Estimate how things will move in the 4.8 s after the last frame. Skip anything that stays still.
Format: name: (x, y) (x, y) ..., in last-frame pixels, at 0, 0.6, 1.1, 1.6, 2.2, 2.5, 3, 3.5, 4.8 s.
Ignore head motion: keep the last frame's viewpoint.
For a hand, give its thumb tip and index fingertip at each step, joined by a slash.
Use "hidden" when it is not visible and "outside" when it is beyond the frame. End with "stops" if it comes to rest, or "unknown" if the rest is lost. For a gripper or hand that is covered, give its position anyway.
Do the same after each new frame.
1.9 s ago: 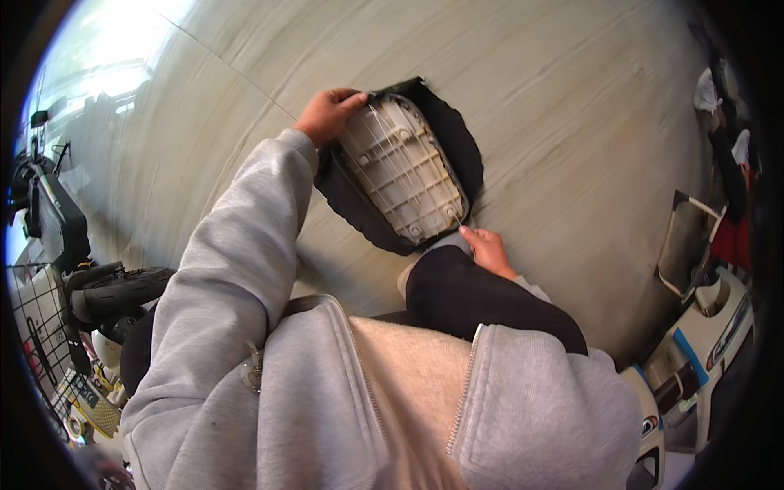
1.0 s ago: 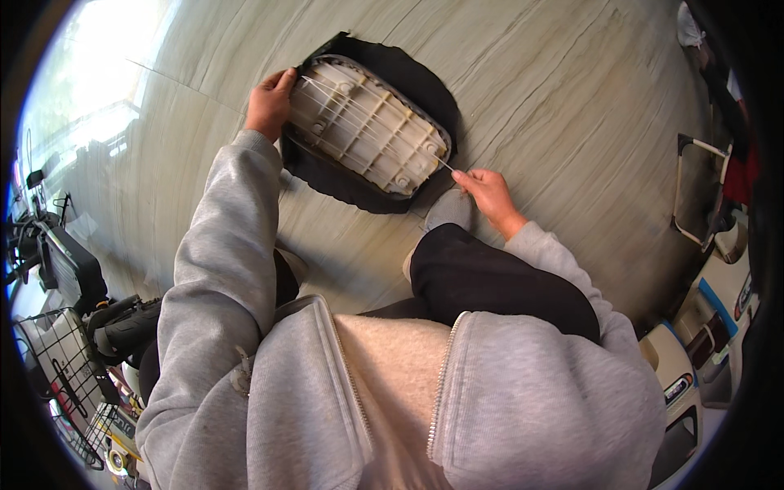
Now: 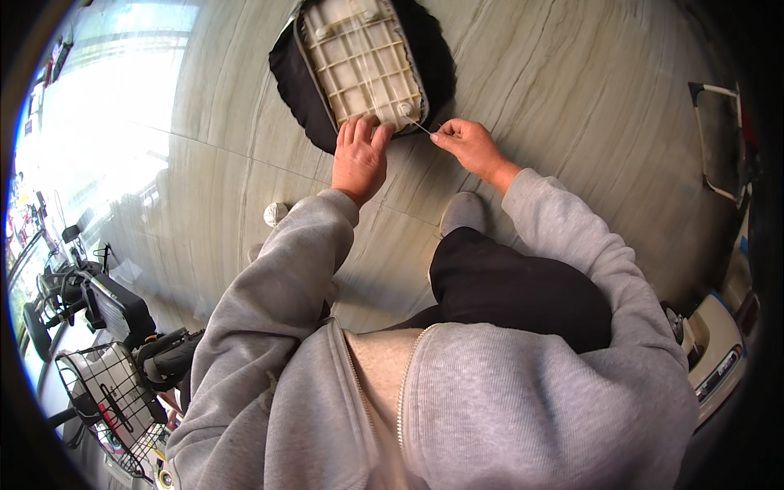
needle with white thread: (424, 129) (425, 135) (423, 147) (423, 139) (419, 138) (415, 140) (414, 138) (413, 138) (410, 108)
left hand: (383, 142)/(392, 126) (396, 146)/(417, 134) (405, 136)/(408, 130) (404, 131)/(405, 128) stops
right hand: (431, 136)/(437, 142) (435, 140)/(433, 145) (427, 159)/(425, 157) (428, 154)/(427, 151) (422, 151)/(420, 150) (415, 152)/(412, 150) (413, 150)/(411, 148) (411, 145)/(410, 143) (420, 108)/(421, 104)

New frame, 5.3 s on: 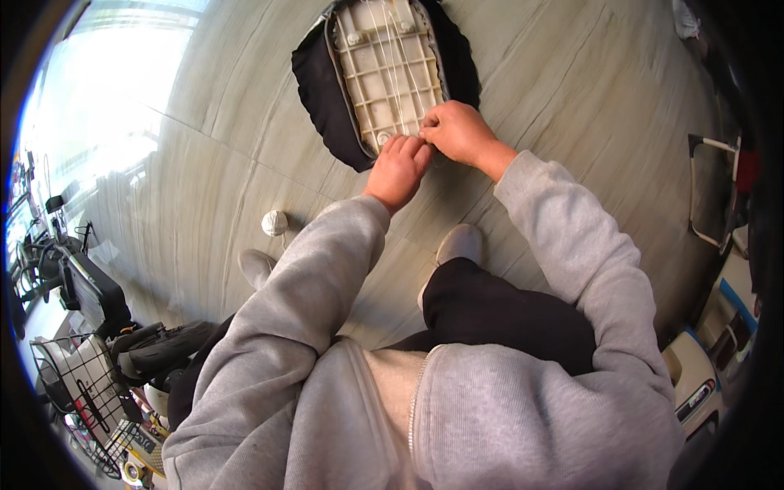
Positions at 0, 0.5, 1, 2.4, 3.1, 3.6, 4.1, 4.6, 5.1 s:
needle with white thread: (421, 131) (428, 87) (416, 121) (401, 80) stops
left hand: (420, 158)/(427, 148) (418, 163)/(425, 155) (414, 164)/(421, 154) (403, 64)/(392, 69) (405, 57)/(389, 63) (400, 64)/(389, 68) stops
right hand: (422, 130)/(426, 131) (424, 60)/(420, 71) (435, 122)/(428, 117) (413, 118)/(420, 110) (410, 122)/(417, 114) (410, 120)/(417, 113) (406, 115)/(414, 109) stops

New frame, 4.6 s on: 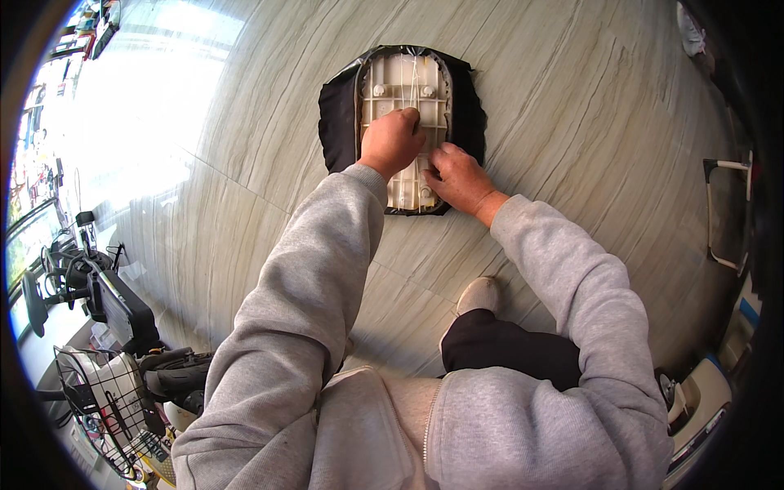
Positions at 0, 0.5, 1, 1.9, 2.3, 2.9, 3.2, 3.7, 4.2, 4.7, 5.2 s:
plastic seat base with black cover: (403, 129) (402, 128) (401, 126) (401, 120) (391, 130) (394, 133) (394, 131) (400, 138) (384, 123) (376, 151) (355, 176)
needle with white thread: (419, 135) (418, 137) (417, 165) (439, 150) (442, 156) (447, 164) (449, 167) (453, 169) (454, 164) hidden hidden
left hand: (419, 129)/(410, 128) (419, 126)/(409, 126) (353, 141)/(331, 130) (439, 167)/(434, 151) (421, 172)/(415, 173) (432, 170)/(424, 171) (444, 170)/(436, 166) (344, 86)/(333, 78) (323, 80)/(328, 60) (285, 201)/(281, 192) (291, 224)/(293, 216)
right hand: (427, 174)/(435, 167) (427, 169)/(434, 164) (426, 164)/(441, 138) (438, 146)/(464, 120) (422, 157)/(423, 150) (437, 167)/(454, 153) (449, 167)/(465, 152) (453, 167)/(481, 164) (454, 158)/(471, 151) (496, 119)/(475, 114) (448, 153)/(442, 164)

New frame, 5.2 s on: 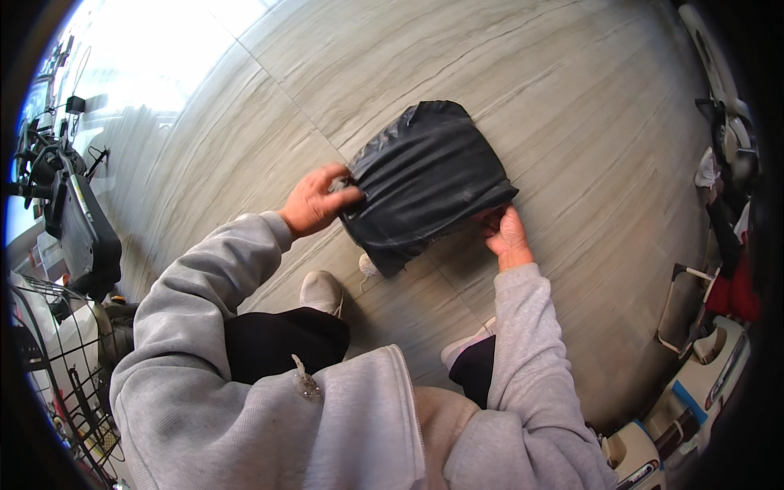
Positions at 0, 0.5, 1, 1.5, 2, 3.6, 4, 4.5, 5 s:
plastic seat base with black cover: (425, 181) (410, 157) (409, 163) (417, 172) (418, 175) (404, 192) (404, 193) (407, 180) (425, 179)
left hand: (346, 202)/(360, 197) (331, 147)/(344, 160) (334, 155)/(343, 159) (343, 134)/(345, 144) (340, 129)/(336, 136) (353, 140)/(358, 156) (351, 137)/(361, 150) (347, 114)/(359, 126) (337, 192)/(359, 161)
right hand: (500, 193)/(493, 200) (467, 204)/(471, 215) (471, 197)/(464, 200) (487, 205)/(477, 207) (493, 205)/(482, 201) (487, 208)/(477, 196) (488, 206)/(475, 200) (496, 197)/(482, 196) (505, 197)/(495, 199)

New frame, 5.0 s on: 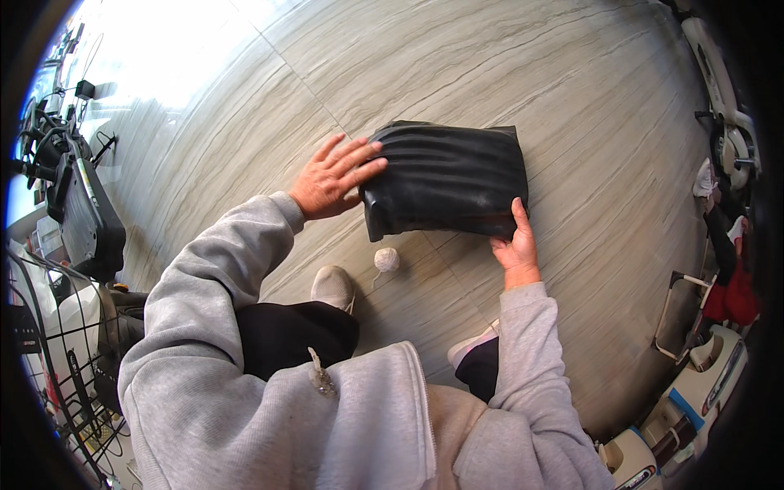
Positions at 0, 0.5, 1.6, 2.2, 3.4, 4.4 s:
plastic seat base with black cover: (443, 179) (477, 183) (502, 234) stops
needle with white thread: hidden hidden (555, 216) (552, 213) (542, 234) (534, 235)
left hand: (358, 188)/(384, 157) (409, 179)/(437, 166) (459, 228)/(460, 219) (455, 224)/(455, 218) (505, 185)/(497, 173) (534, 200)/(533, 188)
right hand: (517, 199)/(507, 202) (556, 182)/(547, 191) (560, 217)/(554, 219) (554, 211)/(554, 210) (540, 243)/(537, 237) (535, 243)/(534, 240)

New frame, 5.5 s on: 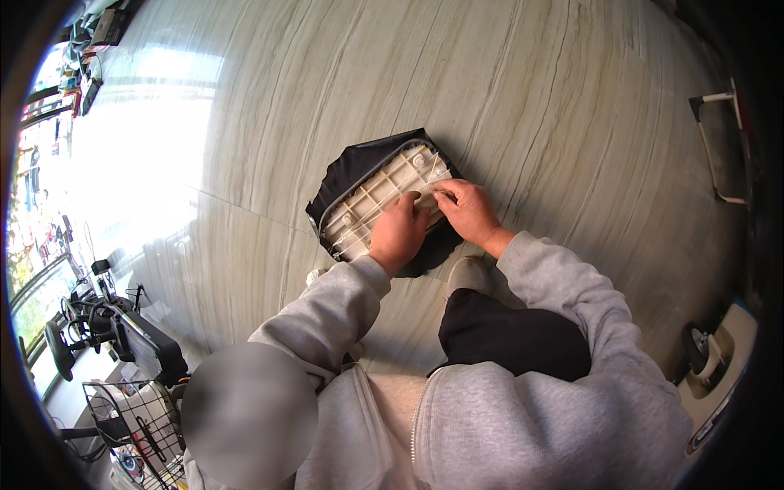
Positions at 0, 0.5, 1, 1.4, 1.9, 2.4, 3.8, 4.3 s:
plastic seat base with black cover: (385, 202) (360, 196) (336, 170) (334, 171) (316, 171) (350, 181) (310, 128) (275, 114)
needle with white thread: (431, 183) (435, 181) (407, 204) (387, 218) (375, 209) (349, 186) (330, 247) (352, 218)
left hand: (429, 211)/(417, 199) (395, 244)/(395, 214) (392, 226)/(417, 236) (362, 215)/(388, 197) (327, 212)/(341, 207) (307, 206)/(331, 205) (320, 184)/(332, 178) (298, 179)/(316, 164)
right hand: (438, 192)/(434, 185) (450, 190)/(443, 189) (417, 208)/(410, 208) (402, 220)/(392, 220) (399, 200)/(391, 202) (354, 186)/(357, 187) (371, 311)/(344, 316) (378, 221)/(369, 211)

